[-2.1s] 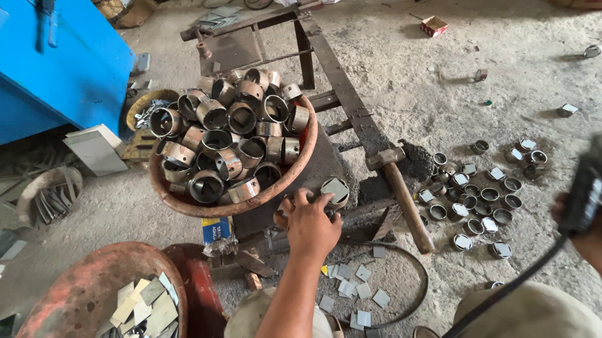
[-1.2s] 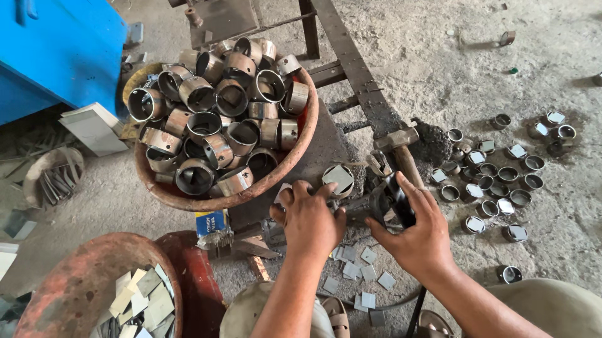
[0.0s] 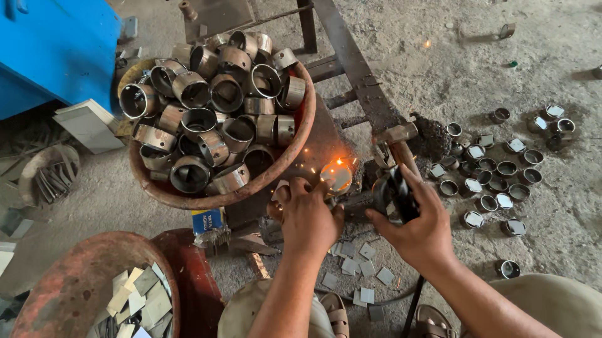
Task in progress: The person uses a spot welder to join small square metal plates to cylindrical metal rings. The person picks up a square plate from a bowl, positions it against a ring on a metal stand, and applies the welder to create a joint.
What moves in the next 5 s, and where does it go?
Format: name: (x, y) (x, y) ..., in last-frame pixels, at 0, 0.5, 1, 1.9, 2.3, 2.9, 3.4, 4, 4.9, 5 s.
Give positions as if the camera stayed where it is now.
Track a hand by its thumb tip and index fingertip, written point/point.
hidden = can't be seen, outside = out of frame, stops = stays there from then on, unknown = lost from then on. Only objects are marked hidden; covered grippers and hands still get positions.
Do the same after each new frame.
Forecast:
black welding electrode holder: (399, 192) (396, 194) (417, 182) (384, 237) (384, 234) (408, 215) (463, 191) (504, 181) (519, 174) (518, 185)
cylindrical metal ring: (336, 179) (336, 181) (336, 181) (338, 178) (338, 178) (338, 178) (343, 171) (364, 164) (423, 216) (389, 227)
small square metal plate: (336, 176) (336, 177) (336, 177) (338, 174) (338, 174) (338, 174) (342, 168) (361, 162) (417, 212) hidden
left hand: (339, 211)/(331, 184) (339, 212)/(332, 185) (341, 210)/(332, 184) (309, 190)/(312, 170) (306, 188)/(307, 169) (316, 187)/(313, 167) (360, 177)/(316, 143) (357, 179)/(352, 123) (399, 250)/(411, 170) (375, 252)/(387, 179)
right hand: (372, 215)/(405, 166) (370, 218)/(400, 167) (383, 208)/(428, 161) (361, 251)/(380, 218) (363, 252)/(385, 230) (375, 235)/(401, 207) (438, 187)/(460, 173) (479, 171)/(501, 157) (507, 151)/(525, 140) (516, 155)/(529, 140)

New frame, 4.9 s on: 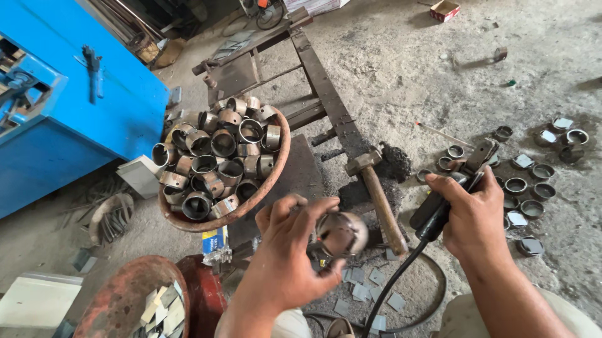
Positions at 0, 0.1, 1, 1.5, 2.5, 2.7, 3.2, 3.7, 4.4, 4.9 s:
black welding electrode holder: (450, 195) (447, 205) (410, 216) (442, 200) (442, 204) (432, 207) (578, 235) hidden hidden hidden
wooden-handled hammer: (376, 194) (376, 194) (376, 194) (376, 194) (376, 194) (376, 194) (376, 194) (376, 194) (361, 195) (327, 189)
cylindrical metal ring: (341, 235) (334, 247) hidden hidden hidden hidden hidden hidden hidden hidden
cylindrical metal ring: (174, 180) (174, 180) (174, 180) (174, 180) (164, 180) (219, 204) (300, 209) (310, 204) stops
left hand: (339, 265)/(331, 200) (333, 271)/(334, 208) (309, 260)/(301, 225) (212, 194)/(204, 186) (157, 182)/(156, 173) (191, 211)/(203, 198) (298, 219)/(287, 205) (310, 214)/(299, 193) (307, 212)/(295, 196) (309, 215)/(300, 198)
right hand: (435, 177)/(452, 166) (437, 180)/(453, 166) (417, 184)/(405, 186) (434, 181)/(431, 186) (434, 189)/(432, 191) (425, 191)/(424, 195) (527, 204)/(530, 198) outside (379, 218)/(389, 188) (368, 236)/(373, 192)

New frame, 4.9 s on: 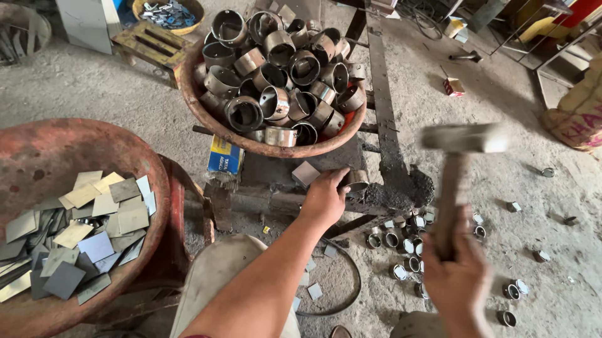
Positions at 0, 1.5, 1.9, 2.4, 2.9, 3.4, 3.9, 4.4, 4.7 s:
black welding electrode holder: hidden hidden hidden hidden hidden (539, 274) (407, 208) (402, 216) (417, 230)
wooden-handled hammer: (453, 186) (425, 206) (467, 187) stops
small square metal plate: (306, 173) (306, 173) (305, 174) (316, 173) (352, 178) stops
left hand: (347, 187)/(346, 167) (347, 183)/(337, 166) (309, 186)/(297, 168) (317, 183)/(307, 163) (351, 190)/(345, 170) (350, 191)/(344, 167) (350, 196)/(344, 189) (350, 200)/(346, 188) (347, 200)/(342, 189)
right hand: (425, 237)/(453, 207) (401, 232)/(408, 220) (420, 241)/(438, 231) (530, 306)/(539, 300) unknown

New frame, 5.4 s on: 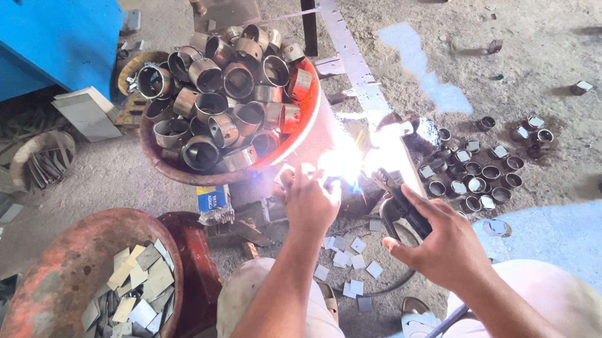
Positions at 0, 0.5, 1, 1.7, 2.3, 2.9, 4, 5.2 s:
black welding electrode holder: (406, 208) (417, 198) (398, 207) (365, 231) (362, 229) (465, 173) (482, 179) (475, 165)
cylindrical metal ring: (223, 131) (223, 131) (223, 131) (223, 131) (223, 131) (223, 131) (231, 118) (287, 152)
left hand: (336, 186)/(327, 173) (335, 190)/(323, 180) (328, 185)/(324, 165) (288, 168)/(283, 155) (295, 176)/(285, 161) (340, 179)/(330, 143) (251, 103)/(232, 95) (273, 155)/(262, 135)
right hand: (384, 245)/(408, 183) (396, 232)/(424, 179) (409, 231)/(405, 196) (377, 259)/(365, 234) (375, 253)/(364, 231) (489, 175)/(472, 152) (485, 148)/(472, 155) (498, 158)/(472, 155)

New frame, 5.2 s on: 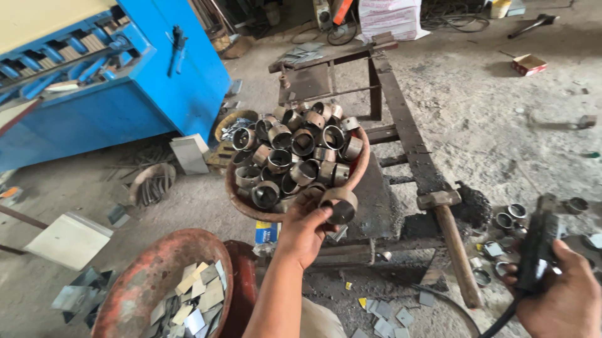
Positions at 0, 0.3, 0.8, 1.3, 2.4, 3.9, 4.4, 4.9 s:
wooden-handled hammer: (451, 237) (451, 237) (451, 237) (451, 237) (421, 229) (440, 228) stops
cylindrical metal ring: (339, 206) (367, 221) (375, 227) (374, 221) (379, 224) (365, 226) stops
small square metal plate: (327, 225) (327, 225) (327, 225) (327, 225) (327, 225) (334, 231) (328, 228) (360, 226)
left hand: (326, 207)/(319, 190) (360, 220)/(355, 206) (376, 229)/(370, 209) (375, 232)/(365, 213) (376, 235)/(364, 221) (352, 228)/(343, 221) (332, 234)/(325, 222) (366, 236)/(354, 223)
right hand: (563, 245)/(534, 238) (555, 249)/(549, 246) outside unknown

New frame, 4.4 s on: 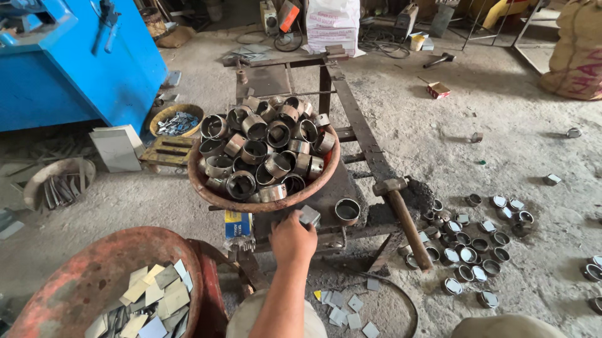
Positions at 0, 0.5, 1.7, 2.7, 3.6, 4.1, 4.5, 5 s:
black welding electrode holder: hidden hidden (430, 258) (418, 257) (413, 259) (396, 268) (396, 266) (445, 235)
small square metal plate: (309, 216) (344, 210) (354, 208) hidden (358, 205) stops
left hand: (311, 223)/(303, 212) (345, 221)/(335, 210) (355, 223)/(344, 205) (355, 225)/(353, 215) (341, 223)/(341, 204) (322, 211)/(325, 200) (325, 211)/(326, 199) (344, 220)/(345, 201)

